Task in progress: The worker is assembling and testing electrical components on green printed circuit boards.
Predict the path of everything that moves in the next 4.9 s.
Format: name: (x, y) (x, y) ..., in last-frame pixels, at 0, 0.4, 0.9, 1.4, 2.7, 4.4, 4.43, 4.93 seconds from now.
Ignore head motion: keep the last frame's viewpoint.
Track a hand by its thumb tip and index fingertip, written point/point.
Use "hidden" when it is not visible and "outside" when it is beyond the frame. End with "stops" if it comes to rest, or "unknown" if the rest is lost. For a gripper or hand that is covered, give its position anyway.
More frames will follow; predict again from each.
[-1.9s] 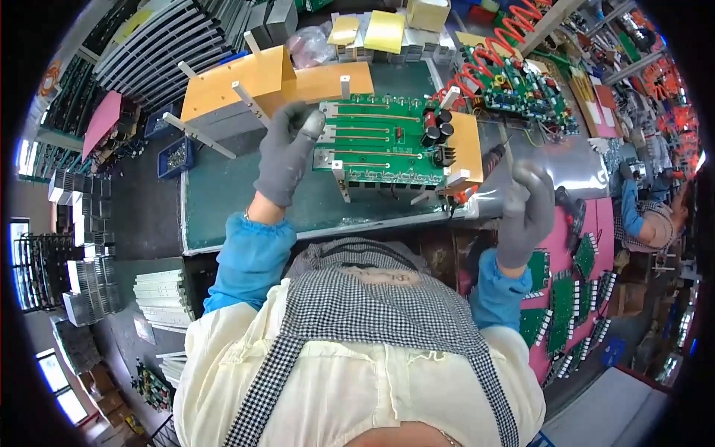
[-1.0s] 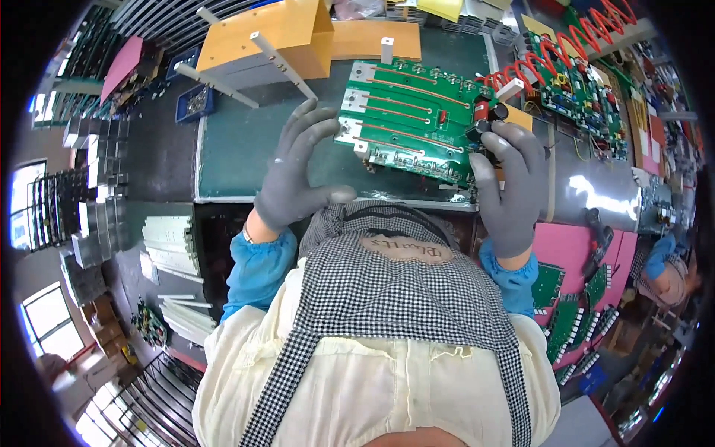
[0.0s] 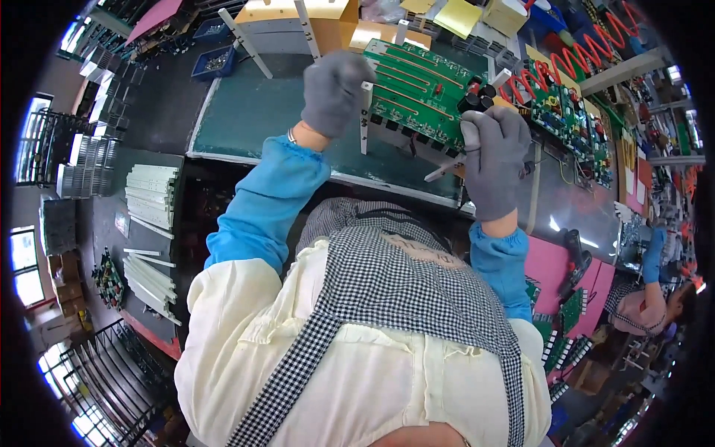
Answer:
green circuit board assembly on metal frame: (425, 98) (422, 92) (425, 88) (425, 91) (425, 97) (404, 78) stops
orange and black electric screwdriver: hidden hidden hidden hidden hidden (590, 344) (589, 343) (574, 306)
left hand: (365, 63)/(364, 70) (354, 59)/(352, 39) (364, 64)/(367, 74) (371, 65)/(377, 59) (366, 55)/(374, 50) (297, 4)/(303, 0) (300, 5)/outside (314, 17)/(319, 15)
right hand: (465, 127)/(471, 115) (470, 121)/(478, 109) (483, 132)/(502, 105) (471, 108)/(496, 94) (514, 122)/(532, 107) (607, 255)/(606, 241) (607, 252)/(606, 237) (597, 243)/(595, 240)

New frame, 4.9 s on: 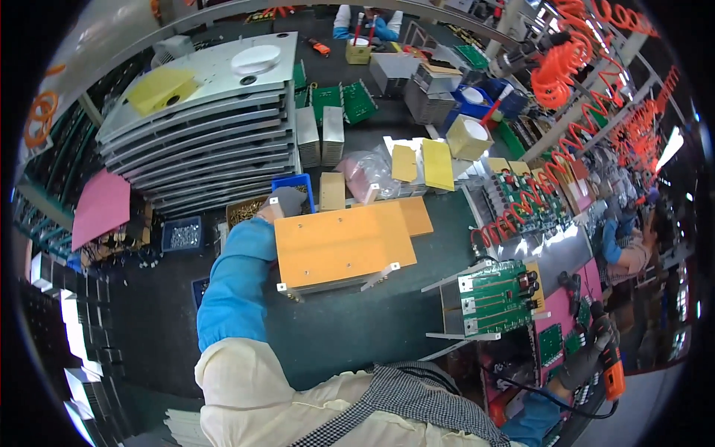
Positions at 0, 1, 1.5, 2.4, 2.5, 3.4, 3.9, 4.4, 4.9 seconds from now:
orange and black electric screwdriver: (609, 355) (604, 322) (575, 328) (580, 289) (584, 285) (606, 262) (604, 251) (592, 241) (580, 242)
left hand: (301, 208)/(303, 203) (268, 319)/(274, 307) (411, 347)/(421, 339) (467, 319)/(464, 306) (472, 309)/(468, 295) (467, 308)/(460, 292) stops
right hand: (610, 332)/(606, 324) (629, 345)/(636, 296) (587, 336)/(580, 290) (601, 285)/(589, 256) (606, 280)/(594, 252) (598, 260)/(604, 229) (595, 254)/(601, 219) (582, 242)/(590, 205) (581, 234)/(579, 204)

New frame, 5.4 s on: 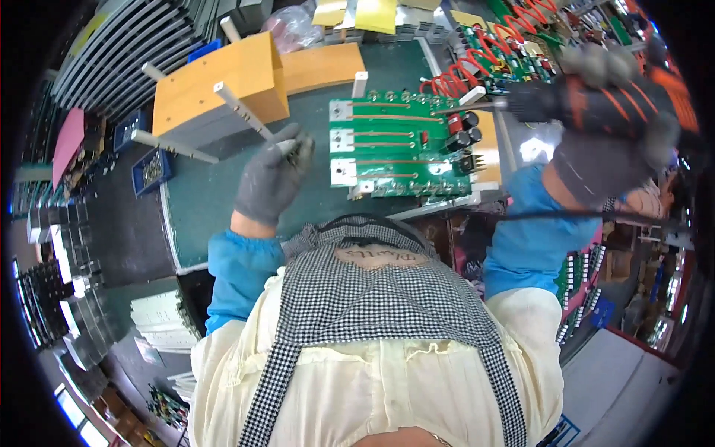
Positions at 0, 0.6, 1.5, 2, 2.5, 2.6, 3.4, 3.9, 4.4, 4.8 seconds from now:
orange and black electric screwdriver: (609, 106) (581, 235) (449, 355) (421, 340) (432, 341) (430, 340) (424, 334) (435, 332) (509, 356) (585, 302)
left hand: (283, 147)/(299, 128) (275, 178)/(289, 180) (351, 312)/(355, 310) (348, 309)/(351, 313) (357, 311)/(362, 312) (354, 308)/(359, 311) (359, 304)/(359, 313) (367, 306)/(367, 306) (301, 218)/(313, 217) (354, 139)/(356, 148)
right hand: (664, 142)/(621, 62) (624, 284)/(640, 186) (459, 359)/(463, 338) (430, 339)/(429, 325) (436, 342)/(439, 322) (433, 339)/(435, 321) (430, 333)/(432, 318) (444, 330)/(443, 316) (523, 367)/(521, 337) (592, 301)/(589, 238)

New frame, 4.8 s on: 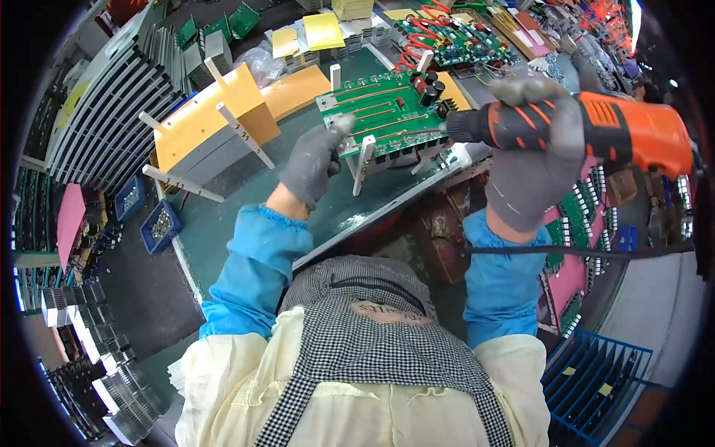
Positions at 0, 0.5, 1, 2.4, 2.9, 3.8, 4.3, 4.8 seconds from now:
orange and black electric screwdriver: (575, 127) (529, 58) (497, 39) (515, 55) (509, 56) (378, 10) (371, 11) (403, 3)
left hand: (345, 120)/(349, 131) (356, 135)/(355, 128) (357, 134)/(357, 132) (310, 132)/(325, 111) (328, 133)/(337, 114) (330, 121)/(347, 129) (326, 125)/(341, 128) (275, 125)/(288, 119)
right hand: (577, 117)/(546, 83) (490, 55)/(479, 41) (454, 40)/(437, 27) (546, 46)/(492, 19) (525, 37)/(483, 27) outside outside outside

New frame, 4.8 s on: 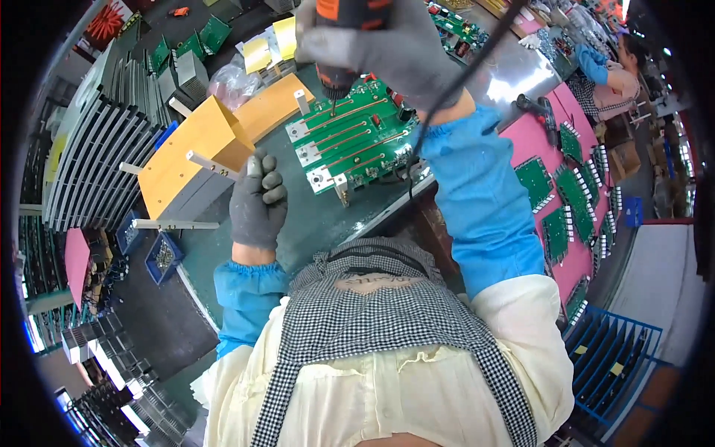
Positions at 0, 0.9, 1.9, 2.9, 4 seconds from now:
orange and black electric screwdriver: (349, 28) (489, 69) (493, 99) (471, 77) (459, 50)
left hand: (252, 161)/(265, 151) (267, 149)/(298, 147) (267, 167)/(313, 175) (320, 160)/(322, 154) (321, 162)/(322, 158)
right hand: (302, 23)/outside (515, 64)/(495, 26) (522, 88)/(484, 79) (465, 57)/(484, 40) (434, 55)/(436, 2)

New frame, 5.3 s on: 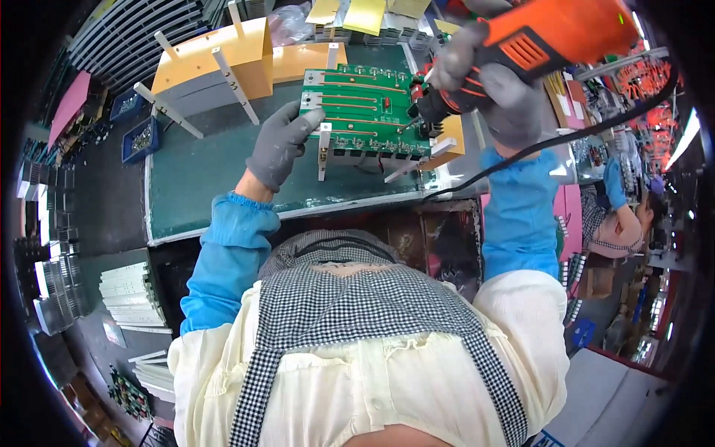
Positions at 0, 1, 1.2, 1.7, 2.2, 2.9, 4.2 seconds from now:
orange and black electric screwdriver: (525, 54) (463, 171) (455, 164) (466, 148) (466, 148) hidden hidden
left hand: (316, 112)/(320, 108) (272, 136)/(287, 141) (282, 161)/(281, 154) (335, 153)/(330, 113) (340, 136)/(324, 98) (343, 129)/(322, 88) (349, 132)/(329, 90)
right hand: (497, 71)/(462, 40) (475, 164)/(475, 151) (469, 162)/(469, 148) (427, 159)/(443, 128) (431, 160)/(453, 134) (418, 131)/(458, 110) (405, 140)/(460, 114)

